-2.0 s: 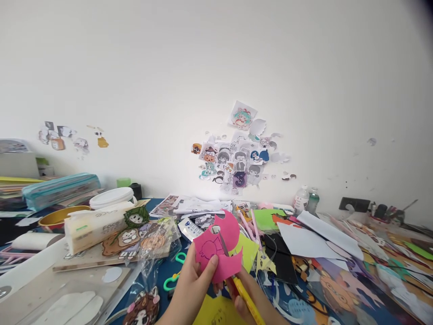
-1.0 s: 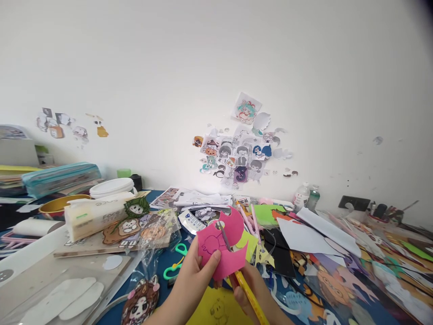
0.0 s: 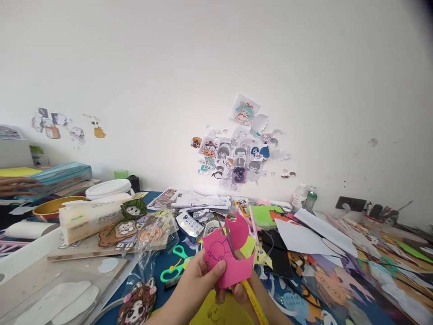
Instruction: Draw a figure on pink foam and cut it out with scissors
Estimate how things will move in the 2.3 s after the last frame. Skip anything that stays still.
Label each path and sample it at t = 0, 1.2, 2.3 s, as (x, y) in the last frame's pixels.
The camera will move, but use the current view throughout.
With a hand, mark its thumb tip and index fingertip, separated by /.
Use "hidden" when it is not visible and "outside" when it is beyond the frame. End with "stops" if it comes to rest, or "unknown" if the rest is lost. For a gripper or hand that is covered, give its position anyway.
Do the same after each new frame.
pink foam sheet with drawn figure: (225, 252) (214, 244) (203, 251)
yellow and red scissors: (244, 281) (239, 268) (240, 275)
left hand: (230, 257)/(227, 259) (218, 240)/(216, 235) (215, 241)/(212, 246)

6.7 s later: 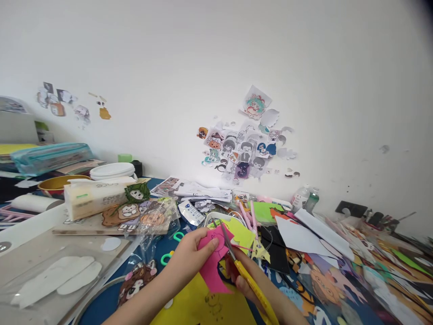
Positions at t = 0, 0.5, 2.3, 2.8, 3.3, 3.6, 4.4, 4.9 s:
pink foam sheet with drawn figure: (214, 252) (216, 252) hidden (228, 243) (205, 244) (201, 239) (199, 244) (199, 247)
right hand: (237, 275)/(221, 246) (235, 272)/(218, 242) (239, 285)/(219, 267) unknown

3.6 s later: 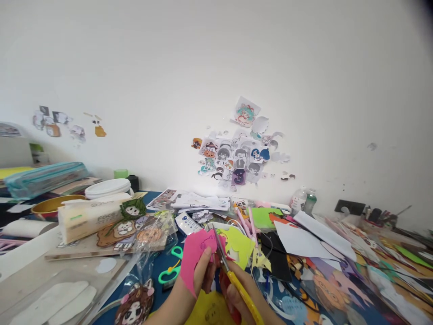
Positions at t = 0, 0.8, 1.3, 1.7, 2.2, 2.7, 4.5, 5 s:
pink foam sheet with drawn figure: (198, 253) (195, 259) (196, 261) (195, 259) (197, 258) (200, 259) (204, 266) (204, 265)
left hand: (215, 242)/(210, 289) (211, 246)/(208, 277) (217, 249)/(207, 286) (217, 251)/(205, 287) (217, 251)/(201, 290) (219, 252)/(207, 290) (224, 257)/(216, 297) (224, 258)/(216, 298)
right hand: (231, 288)/(209, 269) (229, 298)/(207, 261) (227, 306)/(211, 259) (226, 303)/(211, 261) (231, 296)/(212, 261) (233, 294)/(213, 258) unknown

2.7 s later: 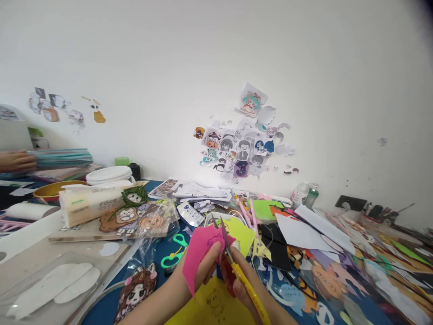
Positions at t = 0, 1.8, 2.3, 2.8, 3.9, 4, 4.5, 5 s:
pink foam sheet with drawn figure: (202, 246) (206, 253) (206, 253) (203, 252) (200, 240) (200, 239) (198, 236) (212, 217)
left hand: (221, 240)/(209, 276) (226, 246)/(218, 283) (227, 246)/(218, 284) (225, 249)/(205, 291) unknown

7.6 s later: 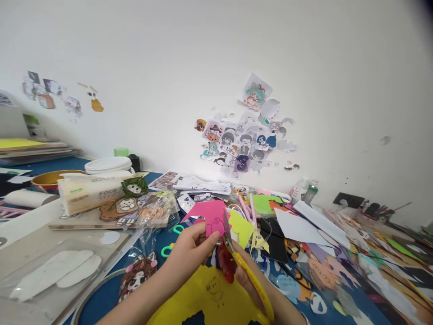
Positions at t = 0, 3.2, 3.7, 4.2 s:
pink foam sheet with drawn figure: (210, 217) (207, 226) (204, 225) (216, 224)
left hand: (220, 232)/(206, 245) (219, 230)/(213, 253) (214, 231)/(201, 255) (224, 239)/(217, 235)

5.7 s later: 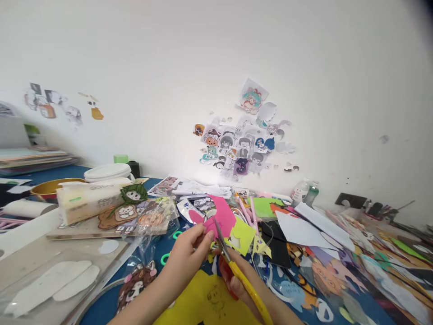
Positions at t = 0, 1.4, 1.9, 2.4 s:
pink foam sheet with drawn figure: (219, 218) (211, 224) (209, 226) (210, 229)
left hand: (215, 230)/(204, 249) (222, 241)/(211, 258) (223, 243)/(212, 261) (222, 238)/(214, 271)

